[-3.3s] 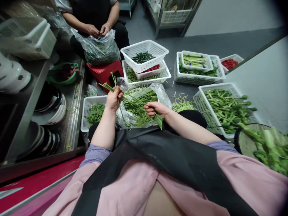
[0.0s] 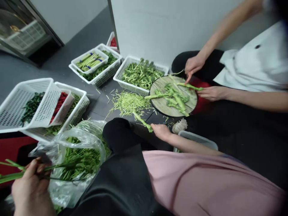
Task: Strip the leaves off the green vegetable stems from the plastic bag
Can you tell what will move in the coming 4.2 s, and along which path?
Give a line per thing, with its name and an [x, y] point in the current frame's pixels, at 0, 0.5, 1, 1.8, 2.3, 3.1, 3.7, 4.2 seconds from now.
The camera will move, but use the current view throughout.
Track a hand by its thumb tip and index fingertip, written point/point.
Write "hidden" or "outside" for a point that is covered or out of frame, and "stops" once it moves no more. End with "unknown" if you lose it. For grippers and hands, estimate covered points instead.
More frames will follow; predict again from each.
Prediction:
bunch of leafy green stems: hidden hidden outside [32, 209] [37, 199] outside outside outside
thick pale green stalk: [143, 122] [180, 100] hidden hidden hidden hidden hidden hidden
handful of green leaves: hidden hidden hidden [83, 185] [89, 162] [82, 170] [61, 193] hidden
right hand: [155, 129]/[153, 129] [190, 106]/[188, 104] [130, 141]/[130, 138] [62, 188]/[67, 187] [73, 158]/[78, 158] [54, 173]/[66, 165] [41, 205]/[46, 195] [54, 159]/[59, 156]

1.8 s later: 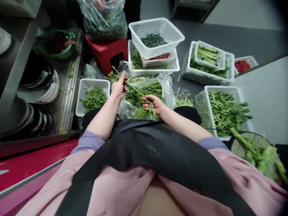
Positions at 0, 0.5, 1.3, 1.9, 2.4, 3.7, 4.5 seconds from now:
bunch of leafy green stems: [127, 85] [135, 84] [127, 83] [131, 85] [123, 83] [129, 99] [133, 93]
handful of green leaves: [151, 110] [162, 105] [161, 103] [149, 98] hidden [160, 107] [155, 107]
left hand: [124, 69]/[125, 79] [139, 74]/[138, 83] [135, 73]/[134, 80] [139, 79]/[136, 85] [135, 76]/[133, 83] [135, 85]/[131, 95] [139, 87]/[134, 87]
right hand: [143, 96]/[146, 99] [161, 91]/[163, 95] [156, 85]/[160, 90] [141, 90]/[144, 89] [161, 78]/[164, 81] [157, 97]/[158, 99] [152, 97]/[154, 99]

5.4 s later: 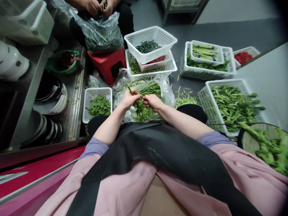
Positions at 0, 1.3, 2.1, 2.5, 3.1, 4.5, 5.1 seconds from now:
bunch of leafy green stems: [137, 99] [127, 92] [128, 85] [142, 69] [137, 84] [129, 88] [133, 93]
handful of green leaves: [148, 107] [152, 107] [154, 95] [161, 85] [154, 92] [162, 97] [152, 104]
left hand: [144, 95]/[139, 97] [127, 80]/[125, 86] [121, 76]/[124, 81] [138, 87]/[142, 88] [134, 84]/[136, 86] [126, 78]/[126, 82] [132, 82]/[130, 87]
right hand: [142, 99]/[143, 101] [144, 106]/[145, 105] [147, 93]/[148, 93] [150, 78]/[152, 79] [147, 89]/[147, 91] [157, 85]/[158, 89] [143, 98]/[144, 100]

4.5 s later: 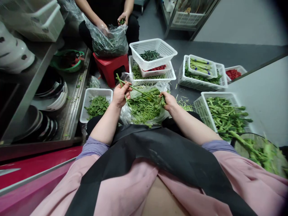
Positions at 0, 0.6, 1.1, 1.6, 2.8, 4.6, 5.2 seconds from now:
bunch of leafy green stems: [133, 90] [136, 96] [135, 99] [136, 101] [133, 103] [138, 104] [138, 100]
handful of green leaves: [162, 101] [153, 107] [157, 104] [152, 105] [171, 102] [156, 117] [157, 115]
left hand: [131, 81]/[131, 85] [136, 85]/[133, 90] [141, 87]/[136, 89] [144, 94]/[139, 94] [140, 97]/[136, 98] [131, 86]/[135, 91] [133, 85]/[134, 92]
right hand: [159, 91]/[159, 94] [145, 101]/[146, 103] [150, 95]/[152, 96] [142, 98]/[142, 100] [161, 93]/[165, 95] [148, 109]/[149, 110] [151, 106]/[153, 107]

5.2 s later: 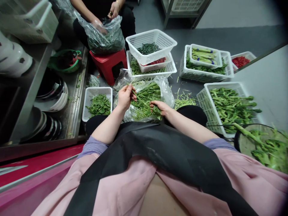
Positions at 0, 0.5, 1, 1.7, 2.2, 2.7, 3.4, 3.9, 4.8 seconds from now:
bunch of leafy green stems: [135, 96] [140, 102] [137, 101] hidden hidden hidden hidden hidden hidden
handful of green leaves: [156, 110] [155, 114] [155, 115] [138, 93] [94, 105] hidden hidden hidden hidden
large bunch of leafy green stems: hidden hidden hidden hidden hidden [145, 99] [144, 91] [143, 96] [141, 91]
left hand: [129, 81]/[131, 88] [144, 96]/[141, 98] [142, 95]/[140, 98] [140, 112]/[141, 109] [138, 112]/[137, 112] [135, 100]/[137, 98] [135, 86]/[134, 84] [140, 93]/[139, 92] [146, 78]/[144, 84]
right hand: [150, 102]/[152, 102] [143, 105]/[144, 105] [145, 102]/[148, 102] [130, 81]/[133, 82] [114, 89]/[113, 89] [149, 122]/[145, 120] [149, 121]/[146, 119] [144, 99]/[142, 88] [140, 102]/[139, 97]

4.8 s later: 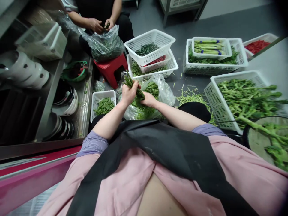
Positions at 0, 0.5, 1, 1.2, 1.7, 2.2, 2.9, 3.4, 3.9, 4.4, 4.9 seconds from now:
large bunch of leafy green stems: [137, 91] [107, 62] [132, 92] [132, 94] [126, 93] [125, 94] [124, 94] [123, 93] [123, 95] [123, 94] [119, 93]
left hand: [139, 79]/[137, 85] [74, 38]/[82, 45] [113, 69]/[115, 77] [119, 75]/[121, 81] [116, 76]/[117, 81] unknown
right hand: [138, 102]/[137, 98] [154, 110]/[152, 108] [153, 90]/[148, 88] [140, 97]/[137, 93] [142, 89]/[143, 89] [148, 90]/[147, 90] [150, 83]/[150, 86] [151, 81]/[152, 83] [138, 97]/[135, 98] [137, 98]/[138, 98] [190, 61]/[187, 68]

